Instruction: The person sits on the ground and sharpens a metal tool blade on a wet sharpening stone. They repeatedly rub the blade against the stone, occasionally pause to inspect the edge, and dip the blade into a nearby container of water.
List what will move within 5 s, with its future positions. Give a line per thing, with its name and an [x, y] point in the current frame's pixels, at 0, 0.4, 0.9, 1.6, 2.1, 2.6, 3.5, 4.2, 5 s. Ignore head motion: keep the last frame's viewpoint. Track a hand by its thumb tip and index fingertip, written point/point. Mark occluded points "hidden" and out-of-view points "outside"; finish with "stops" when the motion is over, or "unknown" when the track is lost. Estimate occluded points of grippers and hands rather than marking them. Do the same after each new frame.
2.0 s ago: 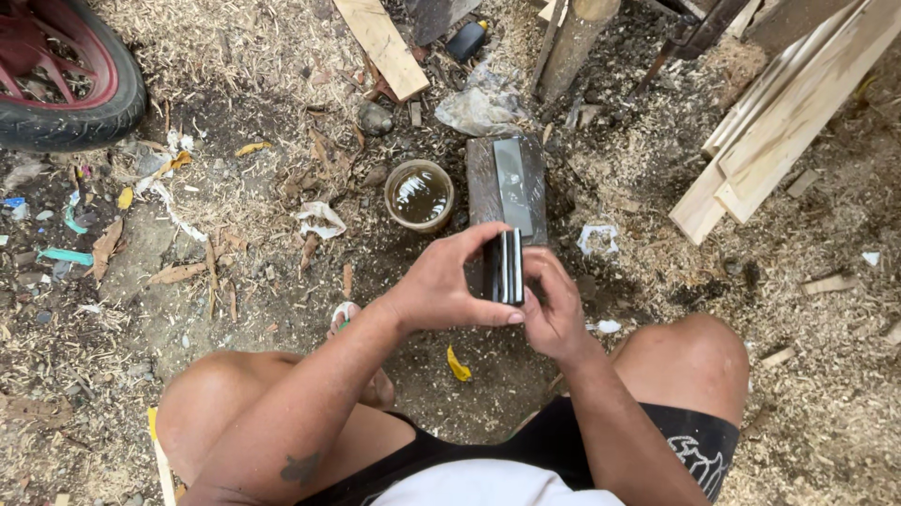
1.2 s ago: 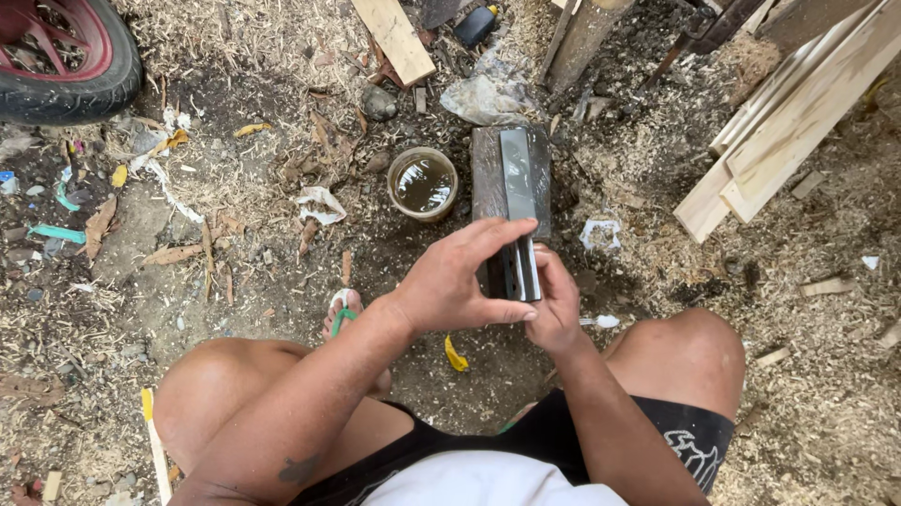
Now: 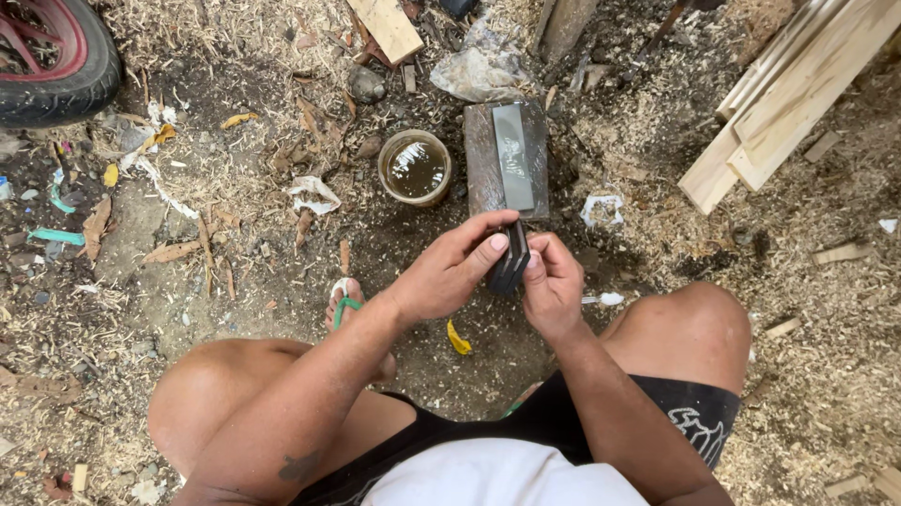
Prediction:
black metal blade holder with blades: [510, 259] [490, 253] [492, 285] [460, 267] [465, 257] [439, 263] [468, 268] [400, 163] [519, 166]
left hand: [503, 242]/[518, 216] [495, 256]/[484, 179] [501, 325]/[508, 240] [459, 241]/[479, 223] [497, 273]/[465, 226] [457, 237]/[468, 253] [490, 309]/[468, 229] [358, 330]/[324, 265] [494, 151]/[527, 133]
right hand: [531, 254]/[522, 255] [501, 266]/[504, 253] [481, 306]/[504, 270] [478, 276]/[475, 252] [464, 275]/[468, 265] [452, 273]/[456, 253] [465, 264]/[453, 267] [401, 173]/[409, 150] [511, 174]/[542, 153]

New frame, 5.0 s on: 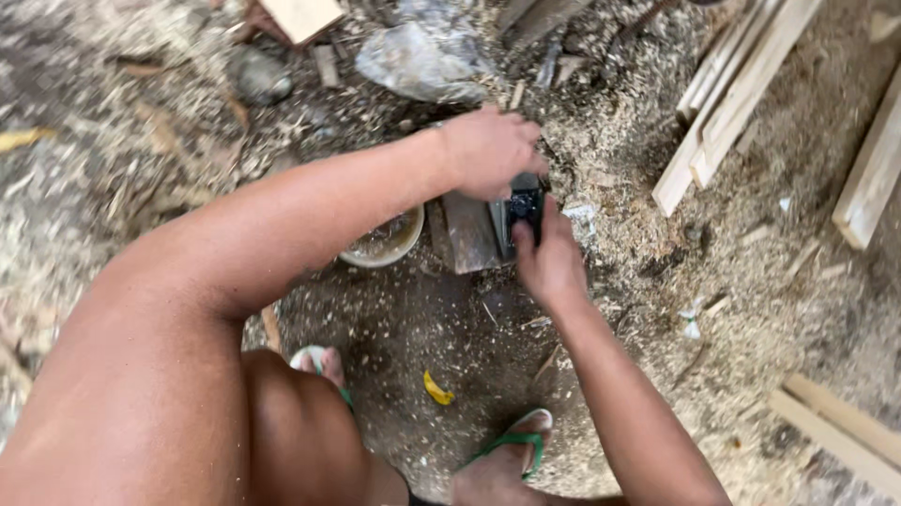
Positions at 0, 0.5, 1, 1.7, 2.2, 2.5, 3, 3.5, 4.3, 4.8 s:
black metal blade holder with blades: [525, 211] [511, 128] [511, 124] [515, 184] [513, 145] [515, 156] [494, 202] [507, 149] [508, 127] [507, 130]
gray rectangular sharpening stone: [507, 222] [507, 222] [507, 222] [507, 222] [507, 222] [502, 194] [486, 173] [470, 202] stops
left hand: [504, 203]/[544, 176] [499, 123]/[517, 103] [487, 127]/[500, 96] [494, 191]/[502, 157] [494, 147]/[504, 115] [473, 146]/[491, 121] [467, 162]/[502, 130] [489, 148]/[522, 127] [494, 145]/[530, 115] [494, 155]/[529, 123]
right hand: [519, 224]/[551, 192] [501, 147]/[534, 98] [498, 148]/[519, 93] [496, 205]/[519, 146] [496, 166]/[532, 106] [501, 177]/[536, 124] [479, 220]/[526, 177] [486, 163]/[520, 116] [491, 152]/[517, 114] [485, 157]/[511, 116]

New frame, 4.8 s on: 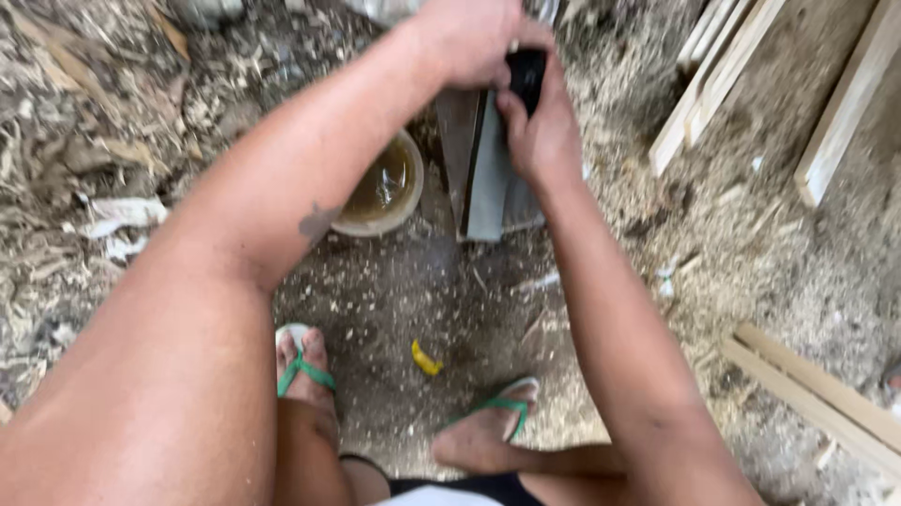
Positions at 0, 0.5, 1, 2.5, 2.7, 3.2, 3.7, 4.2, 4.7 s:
black metal blade holder with blades: [525, 77] [522, 96] [529, 63] [520, 114] [513, 180] [516, 177] [515, 174] [515, 170] [507, 155]
gray rectangular sharpening stone: [490, 166] [490, 166] [490, 166] [490, 166] [490, 166] [490, 166] [490, 166] [490, 166] [510, 83]
right hand: [500, 109]/[532, 59] [495, 121]/[537, 67] [498, 85]/[560, 36] [491, 123]/[550, 77] [486, 181]/[545, 136] [492, 172]/[546, 133] [488, 174]/[545, 140] [484, 174]/[546, 135] [489, 173]/[531, 137]

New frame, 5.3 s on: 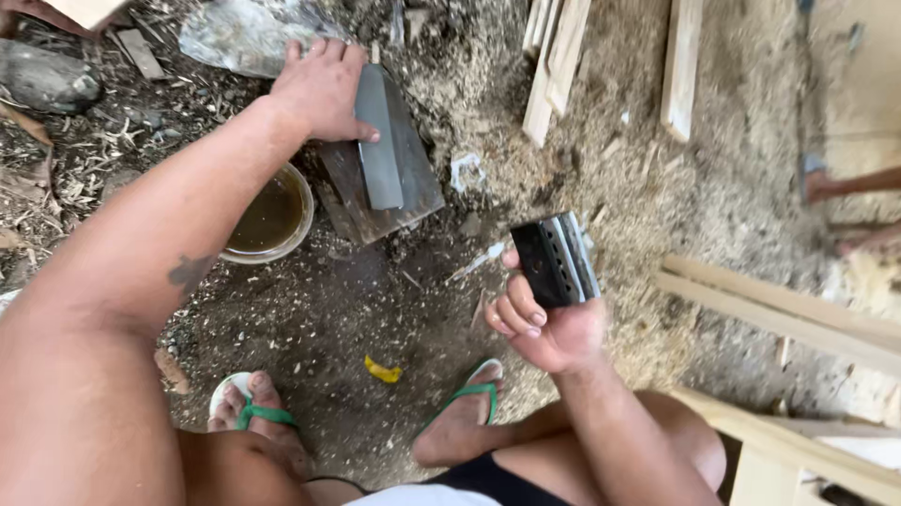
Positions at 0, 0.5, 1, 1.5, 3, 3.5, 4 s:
black metal blade holder with blades: [555, 260] [547, 249] [562, 268] [567, 275] [571, 285] [562, 279] [434, 193]
left hand: [374, 138]/[357, 47] [580, 263]/[567, 206] [576, 279]/[584, 222] [609, 310]/[582, 235] [583, 335]/[595, 232] [573, 263]/[580, 240] [422, 190]/[445, 176]
right hand: [573, 251]/[513, 262] [572, 248]/[525, 237] [573, 263]/[532, 244] [605, 297]/[541, 250] [583, 274]/[537, 247] [575, 269]/[528, 293] [432, 205]/[456, 188]

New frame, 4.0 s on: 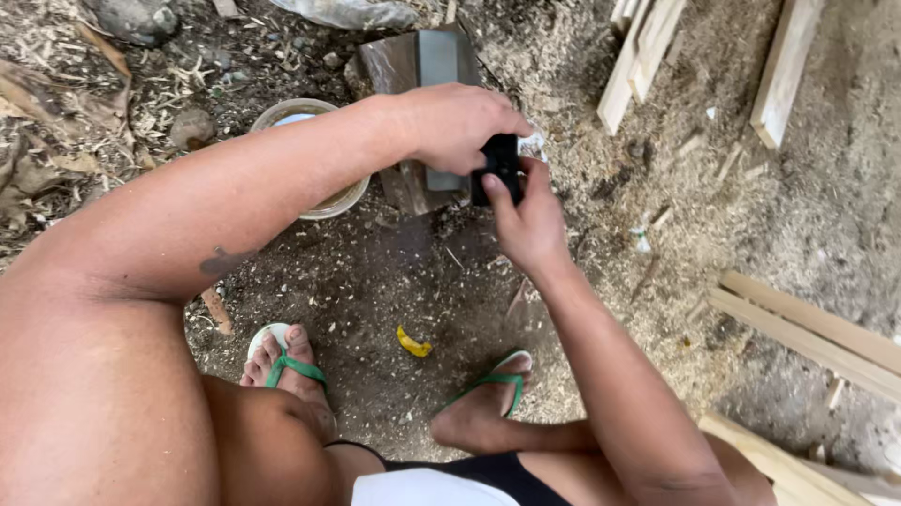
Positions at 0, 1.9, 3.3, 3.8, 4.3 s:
black metal blade holder with blades: [497, 169] [444, 25] [447, 25] [442, 12] [443, 32]
gray rectangular sharpening stone: [439, 77] [429, 113] hidden [431, 110] [435, 118]
left hand: [485, 164]/[512, 153] [439, 58]/[461, 22] unknown
right hand: [493, 182]/[520, 166] [432, 41]/outside [431, 42]/outside [427, 33]/outside [428, 55]/[450, 5]

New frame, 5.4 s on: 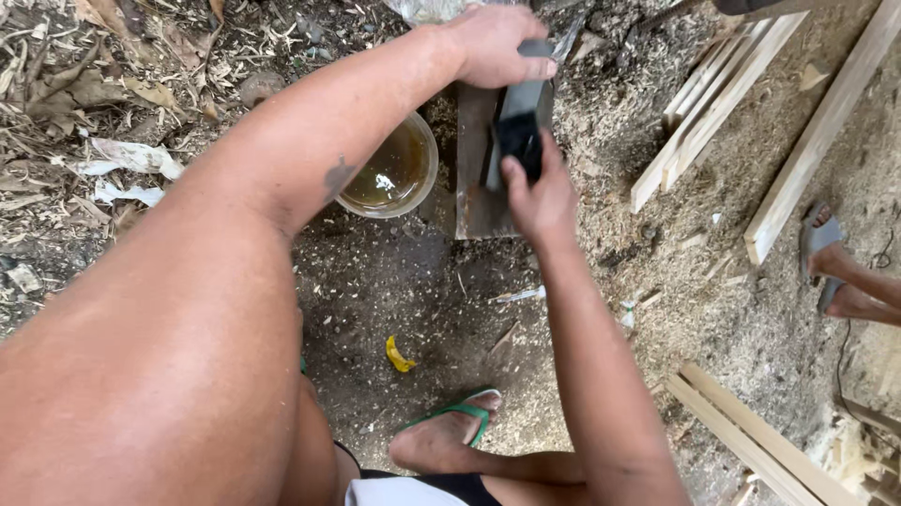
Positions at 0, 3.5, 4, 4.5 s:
black metal blade holder with blades: [521, 146] [525, 150] [521, 148] [542, 110]
gray rectangular sharpening stone: [520, 110] hidden hidden [496, 193]
right hand: [506, 167]/[538, 130] [510, 163]/[547, 136] [503, 154]/[536, 129] [541, 101]/[551, 89]

